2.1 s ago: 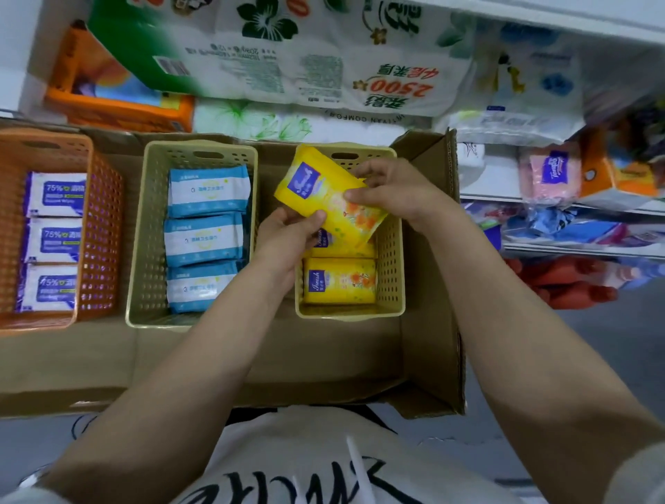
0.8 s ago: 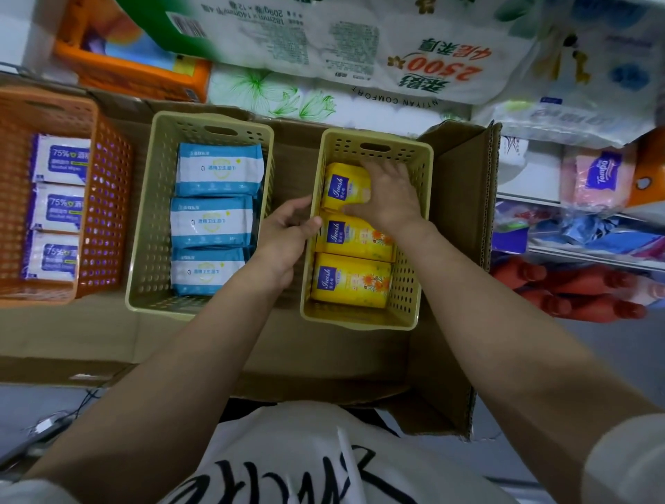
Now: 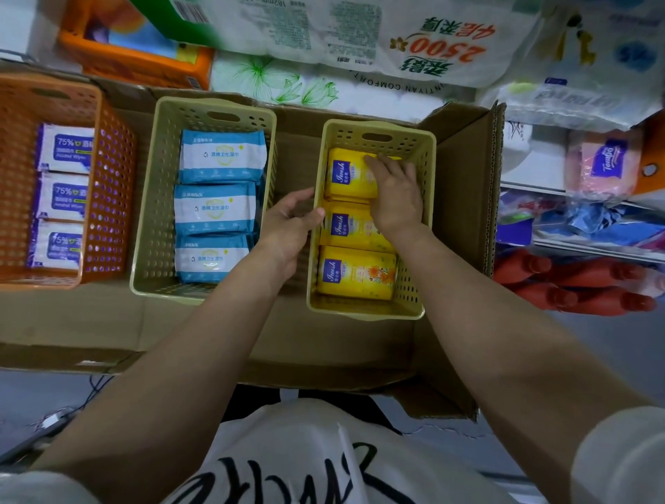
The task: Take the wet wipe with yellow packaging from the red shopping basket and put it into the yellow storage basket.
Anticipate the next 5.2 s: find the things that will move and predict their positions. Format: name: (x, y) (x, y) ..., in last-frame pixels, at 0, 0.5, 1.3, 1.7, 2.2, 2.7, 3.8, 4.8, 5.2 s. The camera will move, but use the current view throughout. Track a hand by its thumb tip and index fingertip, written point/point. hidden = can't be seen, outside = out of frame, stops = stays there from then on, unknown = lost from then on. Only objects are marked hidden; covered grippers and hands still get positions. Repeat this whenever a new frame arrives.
yellow wet wipe pack: (363, 175) (361, 174) (341, 193) stops
left hand: (322, 211)/(318, 191) (323, 208)/(317, 188) (16, 206)/(25, 175) outside outside outside outside outside outside
right hand: (383, 196)/(372, 154) (350, 185)/(363, 161) (195, 169)/(218, 119) outside outside outside outside outside outside

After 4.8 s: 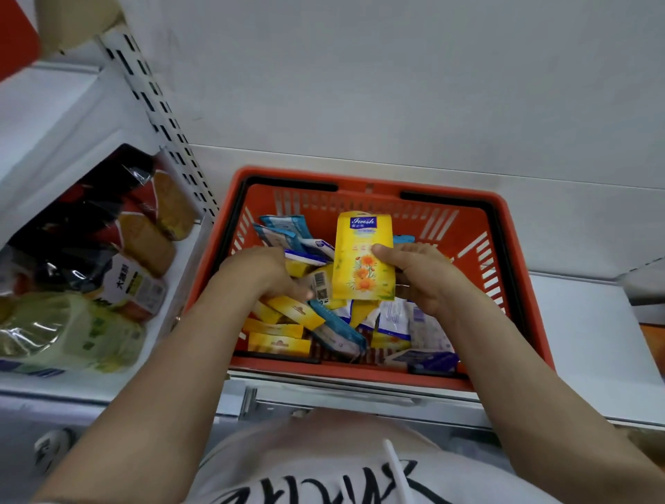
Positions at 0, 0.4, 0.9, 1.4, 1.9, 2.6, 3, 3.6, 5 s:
yellow wet wipe pack: (364, 256) (345, 278) (354, 278) (366, 266) (367, 250) (436, 286) outside hidden outside
yellow wet wipe pack: (294, 310) (294, 310) (297, 318) (307, 319) (297, 255) (319, 289) hidden hidden hidden
left hand: (315, 297)/(281, 265) (310, 272)/(287, 250) (305, 283)/(287, 288) (295, 293)/(298, 292) (316, 238)/(319, 233) (354, 234)/(345, 221) (630, 452)/(622, 438) unknown
right hand: (371, 251)/(369, 258) (347, 285)/(346, 283) (350, 283)/(347, 281) (362, 268)/(359, 266) (370, 247)/(347, 243) (438, 288)/(424, 260) outside unknown

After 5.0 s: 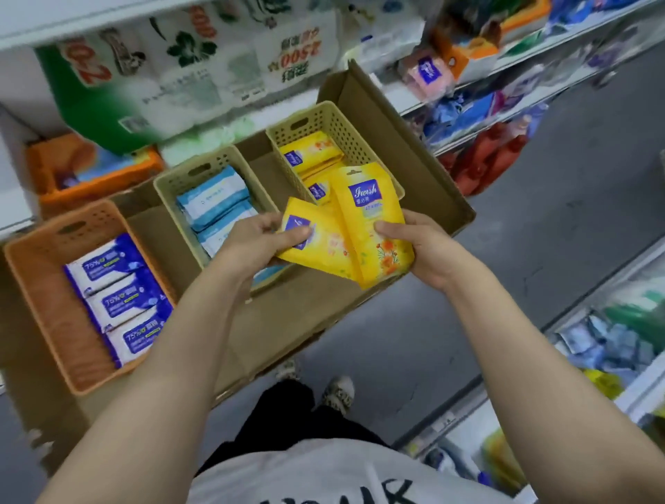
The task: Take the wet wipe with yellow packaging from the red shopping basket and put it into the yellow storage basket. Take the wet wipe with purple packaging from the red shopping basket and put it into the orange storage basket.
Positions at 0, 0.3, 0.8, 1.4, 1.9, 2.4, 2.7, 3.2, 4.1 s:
yellow wet wipe pack: (372, 222) (358, 173) (335, 161) (324, 182) (329, 175) stops
yellow wet wipe pack: (320, 241) (311, 198) (247, 170) (270, 182) (320, 169) (360, 183) (352, 205) (348, 208) (357, 216)
left hand: (312, 232)/(302, 224) (311, 198)/(303, 193) (241, 177)/(230, 182) (265, 187)/(253, 196) (311, 169)/(301, 177) (312, 188)/(300, 188) (314, 200)/(306, 189) (315, 201)/(305, 193) (188, 302)/(164, 292)
right hand: (373, 232)/(364, 221) (359, 177)/(352, 171) (332, 157)/(326, 142) (323, 174)/(318, 159) (306, 129)/(303, 130) (353, 180)/(342, 174) (346, 201)/(334, 196) (343, 202)/(333, 193) (274, 176)/(261, 158)

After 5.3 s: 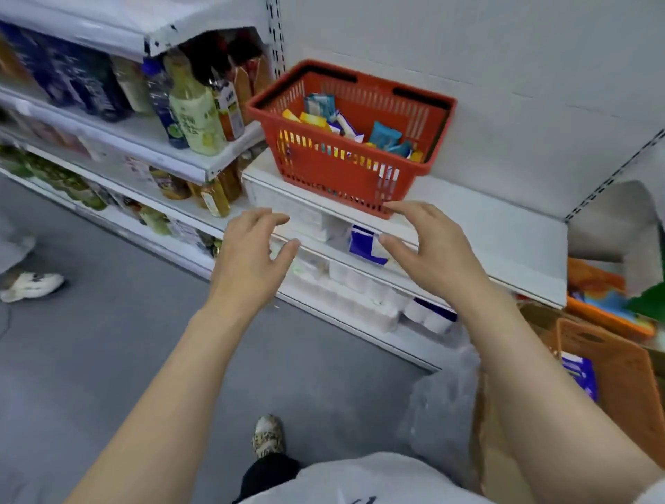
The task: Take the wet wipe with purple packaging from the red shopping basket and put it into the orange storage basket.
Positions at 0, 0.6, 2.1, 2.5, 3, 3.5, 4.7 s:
purple and white wet wipe pack: (345, 125) (345, 125) (368, 115) (369, 115) (358, 92) (367, 89) (606, 350)
purple and white wet wipe pack: hidden (318, 97) hidden (332, 127) (333, 82) (330, 91) (521, 278)
left hand: (292, 242)/(284, 220) (301, 107)/(296, 103) (338, 127)/(332, 136) (332, 127)/(328, 123) (329, 70)/(327, 73) (323, 73)/(318, 70) (526, 268)/(522, 252)
right hand: (384, 237)/(387, 208) (359, 116)/(368, 110) (380, 111)/(379, 116) (381, 111)/(385, 115) (368, 91)/(367, 86) (368, 84)/(386, 84) (608, 352)/(651, 365)

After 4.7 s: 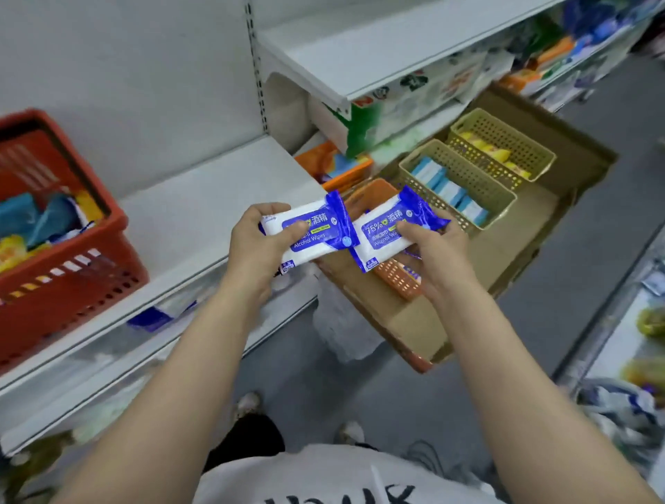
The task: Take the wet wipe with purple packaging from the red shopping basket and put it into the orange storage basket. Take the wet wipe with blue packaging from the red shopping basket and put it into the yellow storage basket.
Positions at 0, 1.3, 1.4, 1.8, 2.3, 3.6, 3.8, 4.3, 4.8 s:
purple and white wet wipe pack: (396, 228) (389, 199) (381, 204) (375, 221) hidden (383, 221) stops
purple and white wet wipe pack: (310, 231) (333, 222) (330, 232) (342, 241) (385, 220) (393, 252) (396, 250) (426, 251) hidden
left hand: (306, 224)/(288, 213) (335, 219)/(324, 218) (332, 229)/(323, 229) (343, 234)/(329, 238) (378, 216)/(361, 221) (384, 238)/(361, 236) (385, 237)/(361, 235) (317, 269)/(292, 249) (60, 373)/(17, 348)
right hand: (397, 227)/(417, 210) (388, 195)/(391, 192) (380, 200)/(382, 197) (380, 226)/(370, 209) (389, 211)/(383, 206) (394, 259)/(384, 241) (392, 251)/(384, 238) (380, 201)/(370, 180) (181, 280)/(165, 243)

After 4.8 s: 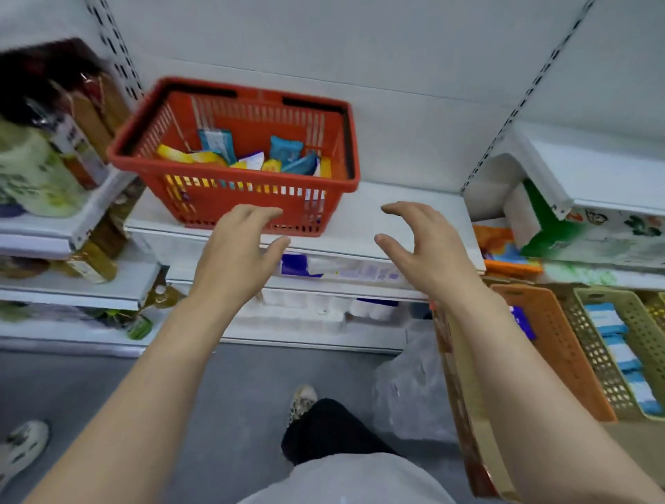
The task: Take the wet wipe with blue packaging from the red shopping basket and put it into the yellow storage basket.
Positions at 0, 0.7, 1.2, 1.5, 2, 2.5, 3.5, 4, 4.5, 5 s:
blue and white wet wipe pack: (301, 164) (288, 151) (267, 111) (265, 114) (302, 130) (301, 134) (291, 112) (317, 166) (481, 303) outside
blue and white wet wipe pack: (285, 150) (285, 150) (285, 150) (286, 151) (288, 154) (279, 152) (241, 131) (257, 184) (391, 278) (573, 313)
left hand: (283, 239)/(276, 211) (222, 138)/(212, 127) (253, 110)/(251, 111) (269, 121)/(270, 116) (274, 142)/(276, 136) (271, 139)/(272, 139) (239, 127)/(229, 114) (250, 171)/(237, 162) (391, 281)/(370, 276) (599, 327)/(577, 310)
right hand: (380, 236)/(384, 209) (281, 156)/(289, 145) (285, 122)/(284, 119) (282, 110)/(294, 100) (312, 141)/(322, 140) (313, 142)/(324, 140) (302, 121)/(308, 116) (328, 181)/(343, 169) (480, 303)/(486, 296) (661, 331)/outside

